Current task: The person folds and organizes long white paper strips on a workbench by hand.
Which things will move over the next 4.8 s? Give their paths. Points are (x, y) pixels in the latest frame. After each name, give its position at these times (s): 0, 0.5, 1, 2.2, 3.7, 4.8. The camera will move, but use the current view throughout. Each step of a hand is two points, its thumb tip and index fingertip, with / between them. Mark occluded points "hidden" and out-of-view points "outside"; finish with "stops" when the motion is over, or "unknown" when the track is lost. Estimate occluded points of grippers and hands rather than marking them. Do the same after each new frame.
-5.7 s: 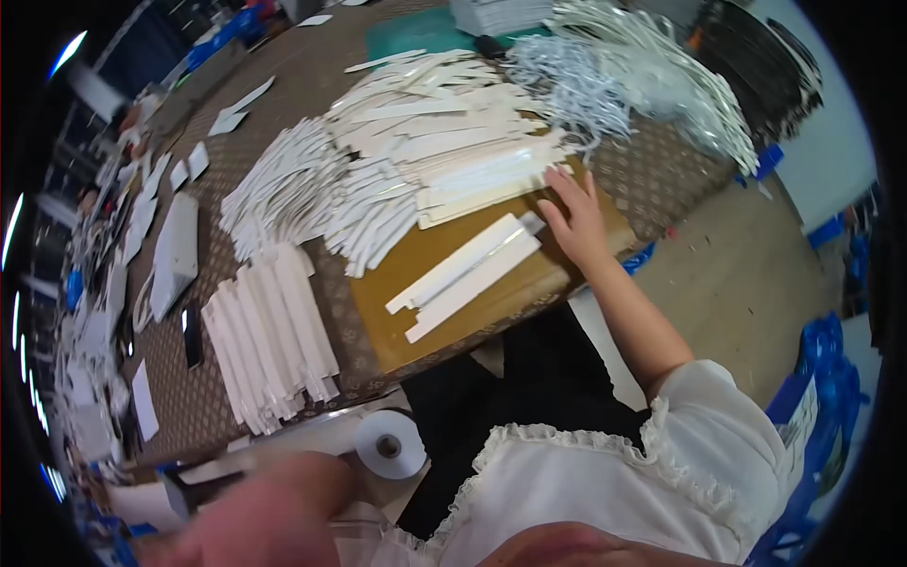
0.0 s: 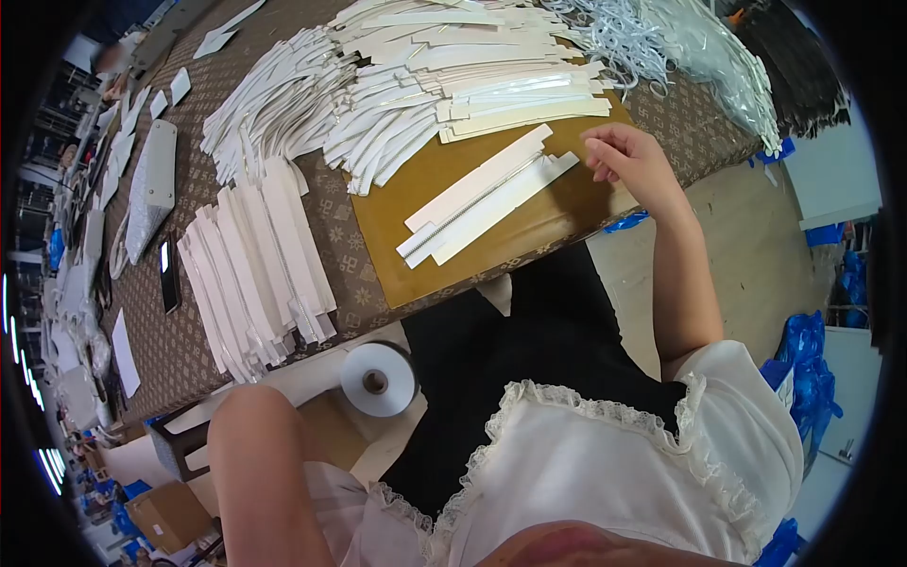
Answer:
zipper panel with white side strips: (486, 196) (486, 196) (486, 196) (486, 196) (486, 196) (490, 232)
notched white paper strip: hidden hidden (517, 110) (531, 191) (441, 190) (605, 187)

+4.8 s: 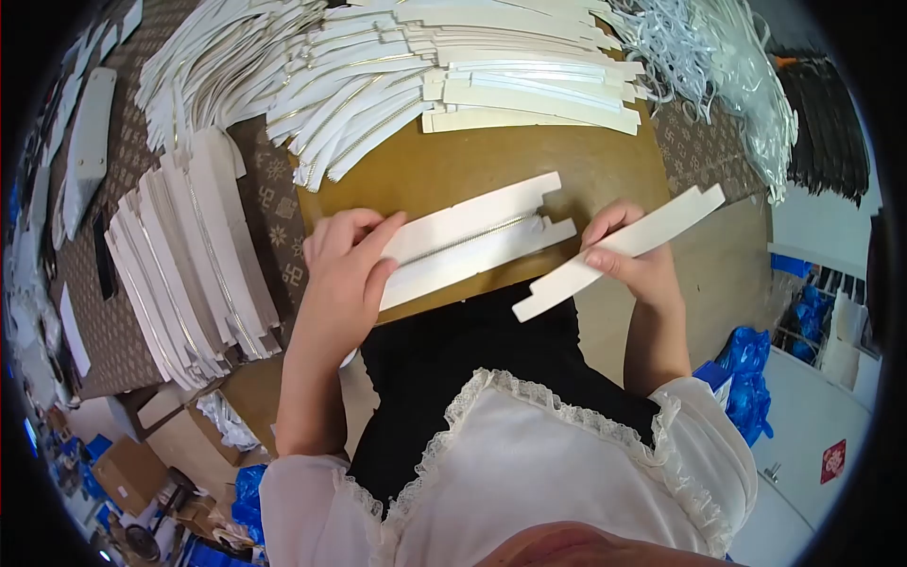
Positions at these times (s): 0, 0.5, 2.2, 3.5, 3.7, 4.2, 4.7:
zipper panel with white side strips: (465, 241) (450, 255) (450, 255) (462, 249) (463, 248) (463, 248) (453, 251)
notched white paper strip: (621, 248) (509, 285) (496, 253) (484, 259) (481, 260) (475, 261) (468, 264)
left hand: (394, 268)/(401, 223) (426, 315)/(425, 300) unknown
right hand: (583, 255)/(594, 236) (570, 273)/(575, 247) (568, 244)/(567, 229) (538, 284)/(547, 237) (522, 303)/(524, 254) (518, 289)/(517, 243) (512, 290)/(504, 247)

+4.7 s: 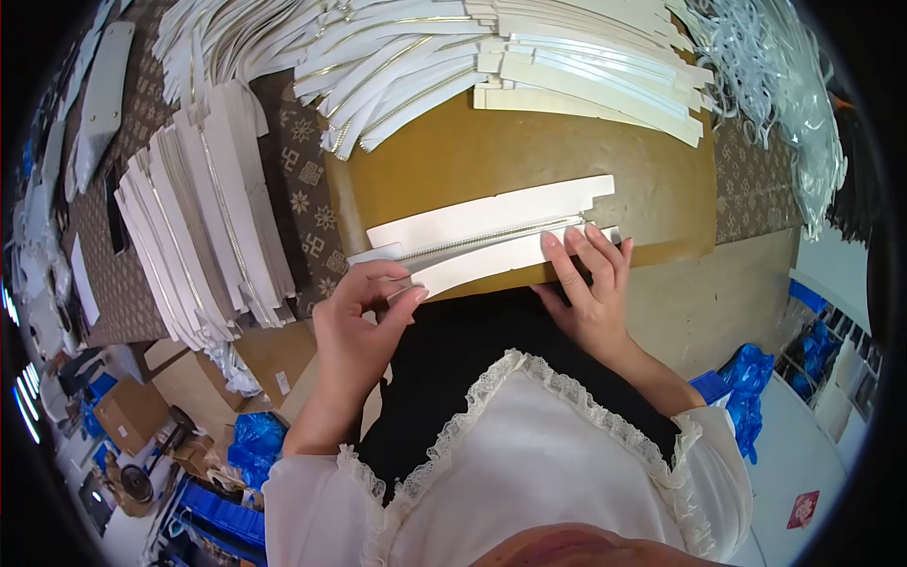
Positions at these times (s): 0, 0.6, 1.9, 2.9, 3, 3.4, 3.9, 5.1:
zipper panel with white side strips: (489, 238) (482, 237) (482, 237) (474, 232) (476, 229) (471, 231) (466, 236) (471, 239)
notched white paper strip: (503, 257) (497, 257) (495, 264) (494, 265) (495, 262) (487, 260) (482, 264) (490, 260)
left hand: (414, 294)/(400, 276) (410, 285)/(378, 286) (394, 303)/(371, 304) (396, 297)/(367, 275) (396, 295)/(366, 272) (397, 297)/(361, 261) (390, 297)/(373, 270) (393, 301)/(376, 298)
right hand: (543, 285)/(545, 244) (543, 285)/(537, 250) (450, 326)/(411, 287) (426, 293)/(422, 282) (426, 292)/(423, 281) (424, 298)/(414, 279) (415, 299)/(408, 282) (468, 311)/(433, 285)

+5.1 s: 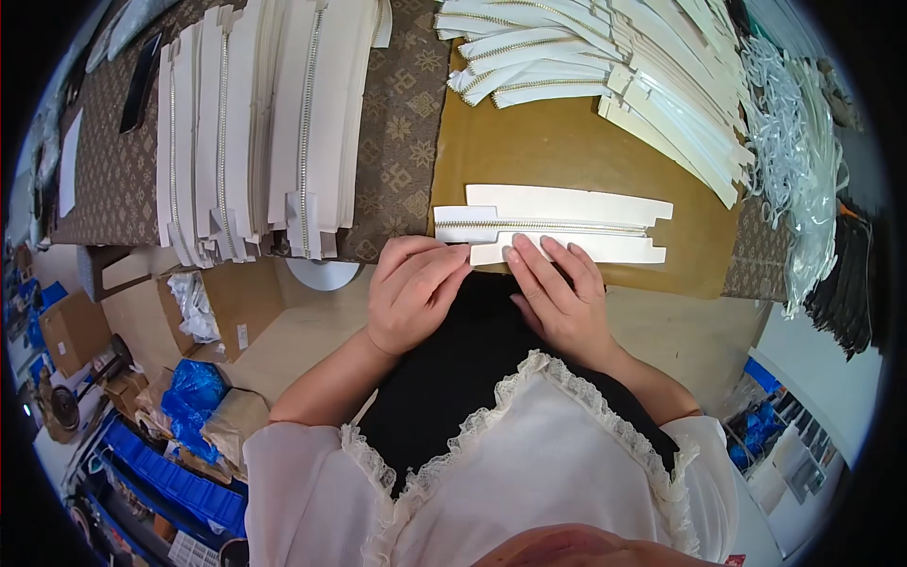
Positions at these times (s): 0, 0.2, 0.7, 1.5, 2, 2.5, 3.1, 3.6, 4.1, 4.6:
zipper panel with white side strips: (560, 224) (560, 224) (560, 224) (564, 225) (572, 226) (589, 221) (579, 213) (594, 222) (608, 206) (615, 293)
notched white paper strip: (568, 248) (566, 248) (565, 248) (564, 249) (577, 250) (588, 246) (554, 226) hidden hidden hidden
left hand: (465, 263)/(463, 252) (464, 261)/(459, 253) (459, 293)/(460, 304) (503, 293)/(521, 250) (514, 282)/(533, 243) (578, 241)/(584, 201) (606, 248)/(612, 206) (530, 119)/(584, 93) (636, 154)/(678, 156) (640, 298)/(650, 273)
right hand: (524, 294)/(511, 257) (527, 291)/(508, 252) (517, 293)/(497, 254) (573, 292)/(587, 246) (627, 281)/(636, 246) (677, 293)/(708, 263) (628, 295)/(614, 286) (627, 362)/(640, 286) (598, 286)/(602, 253) (655, 300)/(664, 279)

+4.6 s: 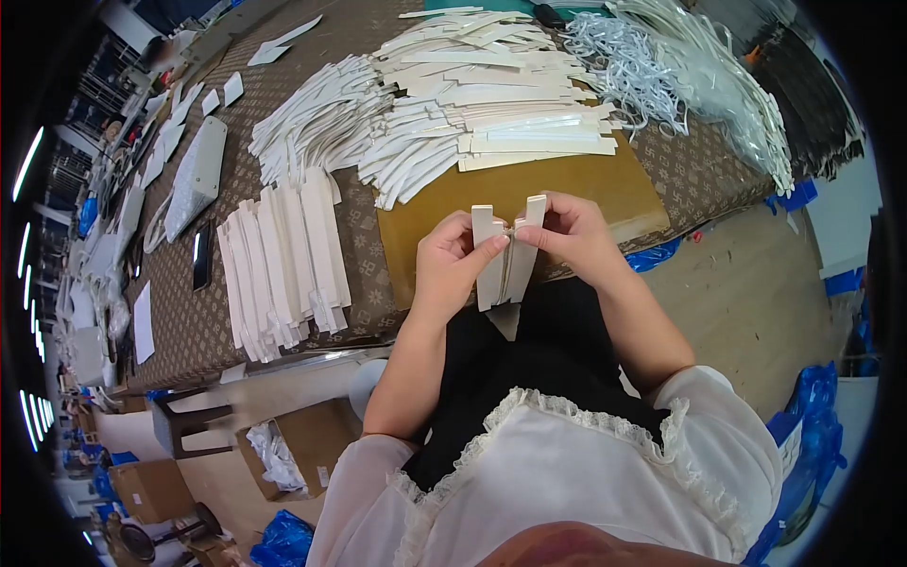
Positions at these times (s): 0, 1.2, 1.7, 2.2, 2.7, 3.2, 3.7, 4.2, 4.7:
zipper panel with white side strips: (506, 255) (508, 271) (514, 277) (515, 278) (519, 282) (529, 222) (482, 193) (258, 211) (262, 210)
left hand: (502, 238)/(498, 221) (502, 249)/(493, 240) (504, 248)/(493, 244) (501, 248)/(492, 247) (505, 253)/(494, 250) (521, 261)/(513, 236) (472, 256)/(462, 232) (292, 269)/(260, 255) (281, 266)/(244, 254)
right hand: (520, 234)/(519, 219) (516, 243)/(519, 240) (514, 251)/(517, 248) (514, 255)/(516, 249) (519, 257)/(522, 253) (563, 201)/(557, 201) (578, 142)/(579, 121) (571, 152)/(575, 143) (570, 152)/(570, 151)

